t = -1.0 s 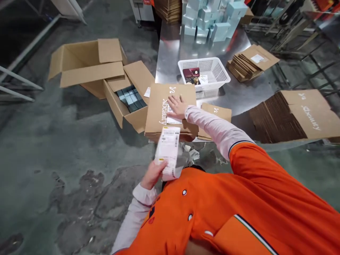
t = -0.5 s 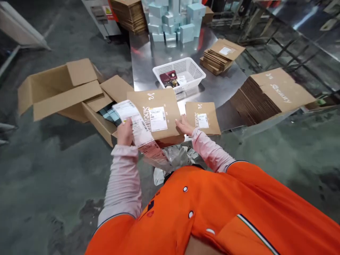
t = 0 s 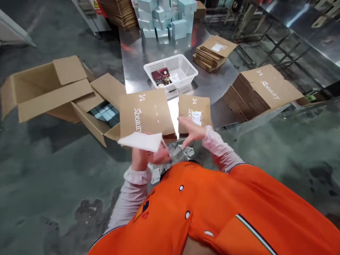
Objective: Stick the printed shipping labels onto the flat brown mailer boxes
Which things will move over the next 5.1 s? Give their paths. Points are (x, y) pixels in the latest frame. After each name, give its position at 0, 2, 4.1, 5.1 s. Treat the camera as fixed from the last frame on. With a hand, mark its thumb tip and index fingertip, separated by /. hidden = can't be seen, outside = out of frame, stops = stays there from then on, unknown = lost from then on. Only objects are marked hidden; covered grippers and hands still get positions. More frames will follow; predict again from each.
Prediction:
strip of shipping labels: (146, 144) (131, 115) (132, 120) (150, 140)
flat brown mailer box: (146, 113) (192, 101) hidden hidden
flat brown mailer box: hidden (154, 114) (189, 98) (180, 119)
left hand: (150, 137)/(151, 137) (138, 123)/(139, 122) (136, 121)/(138, 121) (153, 145)/(154, 144)
right hand: (180, 139)/(180, 117) (203, 111)/(211, 101) (204, 109)/(210, 103) (146, 111)/(149, 110)

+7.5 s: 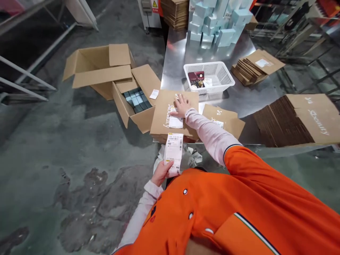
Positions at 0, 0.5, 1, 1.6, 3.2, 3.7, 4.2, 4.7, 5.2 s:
strip of shipping labels: (173, 153) (175, 138) (177, 119) (182, 145) hidden (194, 128) (180, 141) (175, 151) (177, 135)
flat brown mailer box: (173, 113) (178, 111) (225, 116) (224, 125) (224, 125) hidden hidden hidden hidden
flat brown mailer box: hidden hidden (180, 113) (180, 113) (181, 110) (225, 124) stops
right hand: (170, 114)/(173, 102) (190, 123)/(195, 119) (222, 131)/(232, 121) (180, 131)/(180, 130) (198, 121)/(202, 115) (197, 137)/(197, 129) (177, 126)/(179, 126) (175, 111)/(181, 100) (189, 125)/(193, 120)

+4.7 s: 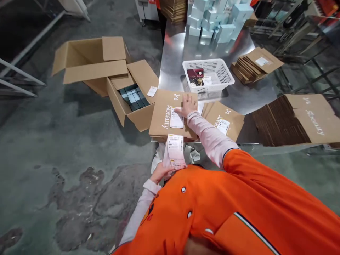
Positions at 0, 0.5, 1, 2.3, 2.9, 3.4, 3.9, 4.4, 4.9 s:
strip of shipping labels: (174, 152) (177, 135) (181, 112) (176, 146) (182, 137) (188, 127) (183, 144) (176, 141) (161, 129)
flat brown mailer box: (172, 113) (177, 114) hidden (225, 123) (225, 123) hidden hidden hidden hidden
flat brown mailer box: hidden hidden (181, 114) (181, 114) (178, 115) (226, 123) stops
right hand: (175, 111)/(180, 99) (189, 125)/(193, 120) unknown

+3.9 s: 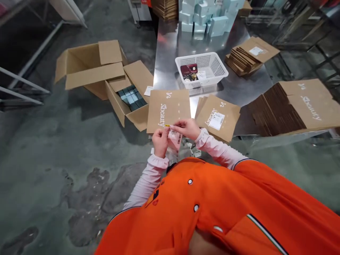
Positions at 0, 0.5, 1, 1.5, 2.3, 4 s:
strip of shipping labels: (174, 137) (170, 137) (154, 125) (156, 103) (176, 139) (158, 109)
flat brown mailer box: (169, 110) (169, 110) (169, 110) (194, 114) (221, 117) (221, 117)
flat brown mailer box: hidden hidden hidden hidden (168, 113) (183, 100)
left hand: (168, 128)/(166, 136) (173, 146)/(173, 147) (152, 123)/(152, 127) (158, 109)/(160, 111) (176, 134)/(175, 136) (155, 110)/(158, 112)
right hand: (171, 129)/(172, 129) (166, 107)/(169, 105) (173, 138)/(170, 135) unknown

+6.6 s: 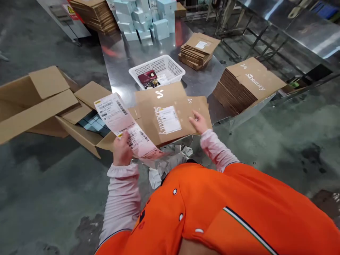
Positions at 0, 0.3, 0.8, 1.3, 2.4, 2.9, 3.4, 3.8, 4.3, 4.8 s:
strip of shipping labels: (126, 128) (160, 145) (151, 152) (155, 166) (139, 147) (151, 142) (149, 156) (144, 161) (154, 158) (156, 154)
flat brown mailer box: (166, 113) (189, 115) (189, 115) (189, 115) (189, 115) hidden hidden hidden hidden hidden
flat brown mailer box: hidden (137, 129) (137, 129) (137, 129) (140, 125) (189, 115) (189, 115) (189, 114) (194, 111) (194, 111)
left hand: (127, 131)/(130, 131) (157, 149)/(155, 142) (146, 144)/(148, 149) (159, 176)/(160, 173) (129, 135)/(126, 135) (138, 132)/(135, 135) (150, 154)/(149, 152) (139, 159)/(139, 157) (152, 153)/(151, 152) (147, 148)/(149, 156)
right hand: (187, 116)/(191, 111) (160, 144)/(158, 136) (144, 141)/(145, 140) (137, 135)/(134, 122) (157, 124)/(164, 118) (167, 146)/(159, 130) (146, 155)/(148, 143) (163, 122)/(163, 116) (160, 134)/(159, 129) (148, 148)/(149, 144)

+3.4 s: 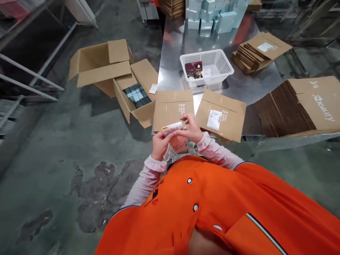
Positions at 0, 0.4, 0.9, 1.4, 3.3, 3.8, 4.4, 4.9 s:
strip of shipping labels: (174, 135) (167, 138) (176, 139) (178, 136) hidden (198, 112) (210, 122) (191, 144)
flat brown mailer box: (220, 115) (222, 114) (228, 113) (228, 113) hidden hidden hidden hidden
flat brown mailer box: hidden hidden hidden hidden (171, 109) (226, 102) (236, 108) (236, 109)
left hand: (176, 133)/(175, 132) (164, 134)/(163, 133) (176, 135)/(174, 134) (173, 128)/(171, 136) unknown
right hand: (173, 133)/(177, 124) (193, 112)/(195, 107) (188, 121)/(187, 117) (174, 128)/(176, 126) (188, 109)/(192, 110) (233, 109)/(233, 108) (242, 114)/(254, 107) (192, 141)/(184, 140)

